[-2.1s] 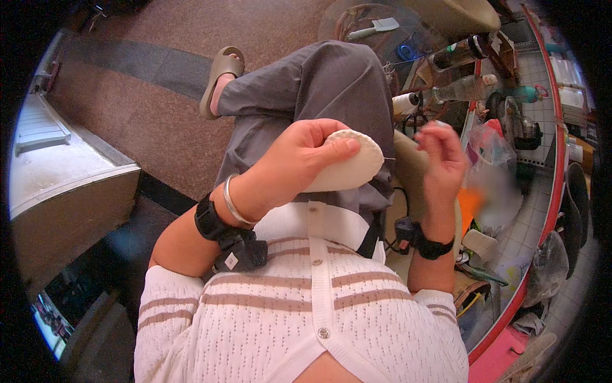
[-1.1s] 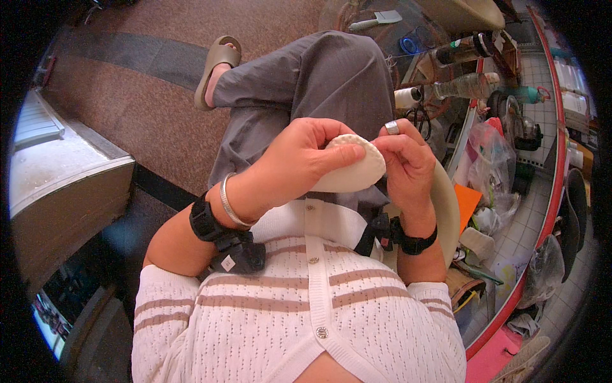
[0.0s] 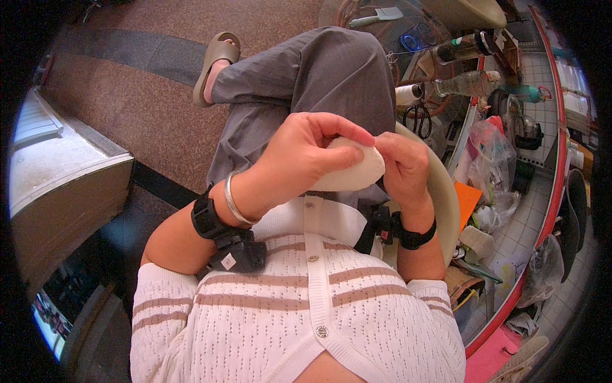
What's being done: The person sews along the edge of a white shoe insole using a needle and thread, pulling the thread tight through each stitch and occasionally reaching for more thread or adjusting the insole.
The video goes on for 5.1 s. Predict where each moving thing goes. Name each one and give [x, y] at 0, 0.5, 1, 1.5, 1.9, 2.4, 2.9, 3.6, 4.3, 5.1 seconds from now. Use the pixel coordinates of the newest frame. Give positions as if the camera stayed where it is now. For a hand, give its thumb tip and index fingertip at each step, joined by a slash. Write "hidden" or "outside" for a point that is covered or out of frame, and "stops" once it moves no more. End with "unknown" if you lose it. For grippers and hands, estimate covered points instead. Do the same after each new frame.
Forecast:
white shoe insole: [342, 169] [341, 170] [337, 166] [332, 163] [326, 157] [313, 128] [309, 126] [319, 129] [318, 130] [294, 109]
sewing needle with white thread: [376, 145] [375, 145] [374, 144] [363, 143] [350, 132] [456, 193] [556, 292] [345, 121] [346, 121] [352, 127]
right hand: [373, 149]/[368, 143] [373, 149]/[366, 144] [372, 150]/[365, 146] [370, 147]/[373, 140] [358, 141]/[361, 133] [526, 205]/[525, 206] unknown

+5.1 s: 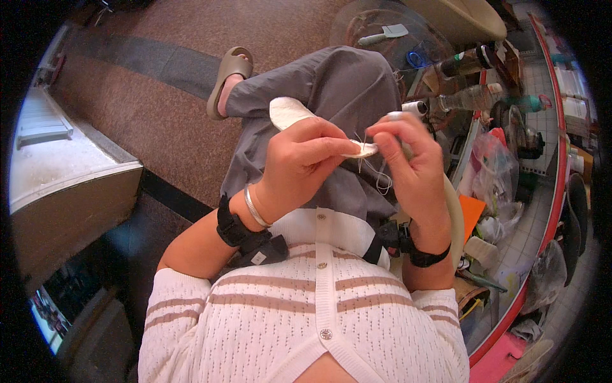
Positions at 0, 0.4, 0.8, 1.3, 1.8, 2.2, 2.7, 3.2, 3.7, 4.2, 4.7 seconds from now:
white shoe insole: [311, 126] [332, 143] [342, 157] [341, 169] [352, 173] [349, 174] [347, 175] [350, 178] stops
sewing needle with white thread: [363, 144] [374, 139] [450, 134] [496, 202] [423, 160] [383, 149] [383, 152] stops
left hand: [343, 154]/[351, 146] [357, 155]/[357, 150] [357, 147]/[362, 148] [359, 151]/[367, 159] [370, 155]/[374, 157] [369, 157]/[369, 146] [371, 160]/[375, 148] [376, 165]/[381, 152] stops
right hand: [378, 137]/[379, 139] [384, 121]/[378, 129] [481, 114]/[476, 112] [514, 197]/[510, 195] [437, 149]/[435, 143] [383, 158]/[379, 156] [384, 158]/[380, 158] [383, 160]/[380, 159] [383, 159]/[379, 158] [382, 165]/[380, 163] [380, 157]/[377, 152]

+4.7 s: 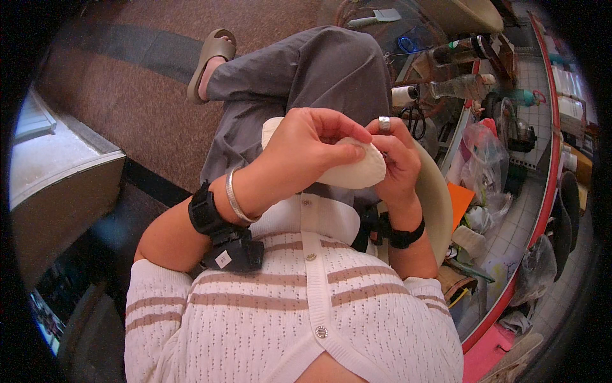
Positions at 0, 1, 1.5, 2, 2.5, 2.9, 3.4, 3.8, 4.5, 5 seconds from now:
white shoe insole: [338, 167] [329, 159] [323, 143] [285, 111] [314, 126] [322, 129] [323, 130] [323, 130] [300, 126] [302, 132]
sewing needle with white thread: [372, 140] [356, 139] [357, 125] [528, 249] [471, 191] [345, 126] [345, 119] [344, 119] [342, 121] [362, 137]
left hand: [365, 153]/[367, 142] [356, 144]/[359, 133] [341, 124]/[345, 116] [283, 79]/[285, 70] [321, 106]/[322, 89] [333, 112]/[327, 97] [336, 111]/[330, 99] [336, 111]/[330, 99] [335, 126]/[338, 119] [346, 149]/[349, 143]
right hand: [369, 143]/[366, 137] [365, 145]/[365, 140] [363, 130]/[364, 127] [557, 282]/[548, 282] [495, 187]/[495, 185] [353, 134]/[353, 127] [356, 137]/[351, 120] [357, 137]/[352, 119] [352, 127]/[354, 130] [370, 117]/[366, 129]

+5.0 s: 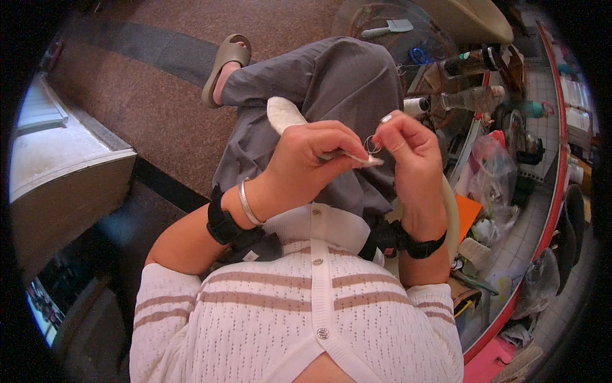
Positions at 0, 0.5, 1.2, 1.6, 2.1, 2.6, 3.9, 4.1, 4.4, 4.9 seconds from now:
white shoe insole: [316, 142] [348, 158] [345, 165] [348, 170] [347, 169] [346, 172] [345, 172] [344, 172] [339, 170] [386, 98]
sewing needle with white thread: [373, 148] [450, 121] [483, 199] [475, 181] [380, 145] [379, 149] [381, 149] [379, 149] [365, 159] [423, 141]
left hand: [357, 160]/[361, 154] [365, 147]/[366, 134] [365, 150]/[376, 145] [373, 158]/[379, 148] [366, 153]/[369, 143] [371, 159]/[373, 147] [372, 160]/[376, 151] [372, 158]/[370, 146] [367, 159]/[358, 136] [352, 147]/[345, 140]
right hand: [381, 129]/[377, 141] [465, 111]/[458, 110] [508, 195]/[501, 192] [494, 175]/[493, 171] [386, 152]/[384, 149] [385, 153]/[382, 152] [383, 151]/[387, 144] [382, 153]/[387, 145] [378, 166]/[376, 155] [428, 124]/[428, 122]

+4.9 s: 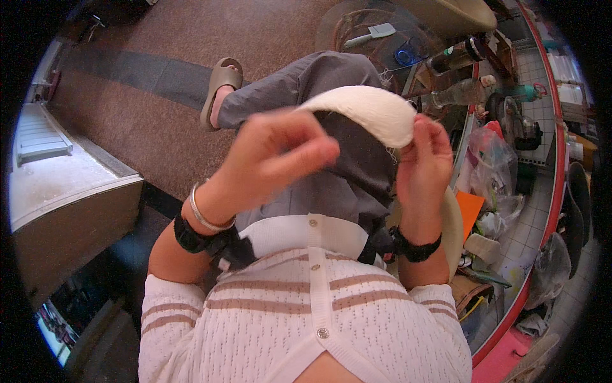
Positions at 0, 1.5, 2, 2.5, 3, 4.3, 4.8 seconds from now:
white shoe insole: [365, 107] [298, 135] [290, 135] [296, 135] [293, 136] [292, 133] [292, 131]
sewing needle with white thread: [406, 144] [328, 175] [422, 171] [546, 217] [336, 167] [324, 165] [342, 164]
left hand: [331, 159]/[326, 153] [326, 174]/[327, 155] [308, 165]/[310, 146] [314, 168]/[316, 151] stops
right hand: [410, 127]/[409, 125] [336, 176]/[339, 172] [486, 136]/[482, 148] [572, 215]/[570, 218] [364, 175]/[358, 164] [341, 184]/[344, 179] [346, 156]/[346, 151]

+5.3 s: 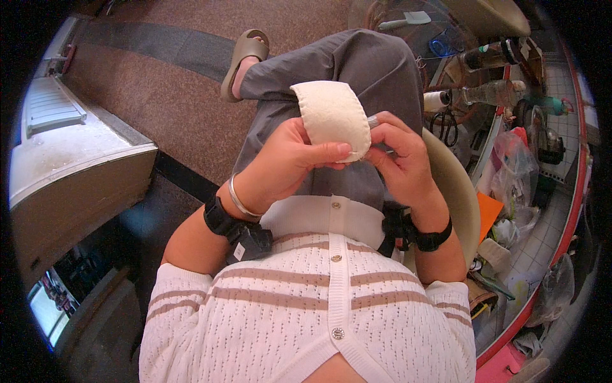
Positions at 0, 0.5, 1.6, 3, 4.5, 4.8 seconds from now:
white shoe insole: [334, 115] [331, 115] [317, 113] [329, 115] [340, 114] [340, 116]
sewing needle with white thread: [366, 153] [368, 154] [505, 174] [368, 149] [378, 152] [379, 152]
left hand: [347, 146]/[354, 127] [350, 147]/[353, 122] [339, 142]/[339, 117] [352, 138]/[354, 117] [361, 142]/[363, 118] [358, 144]/[363, 122]
right hand: [367, 148]/[370, 145] [378, 143]/[380, 140] [523, 157]/[520, 156] [369, 152]/[369, 148] stops

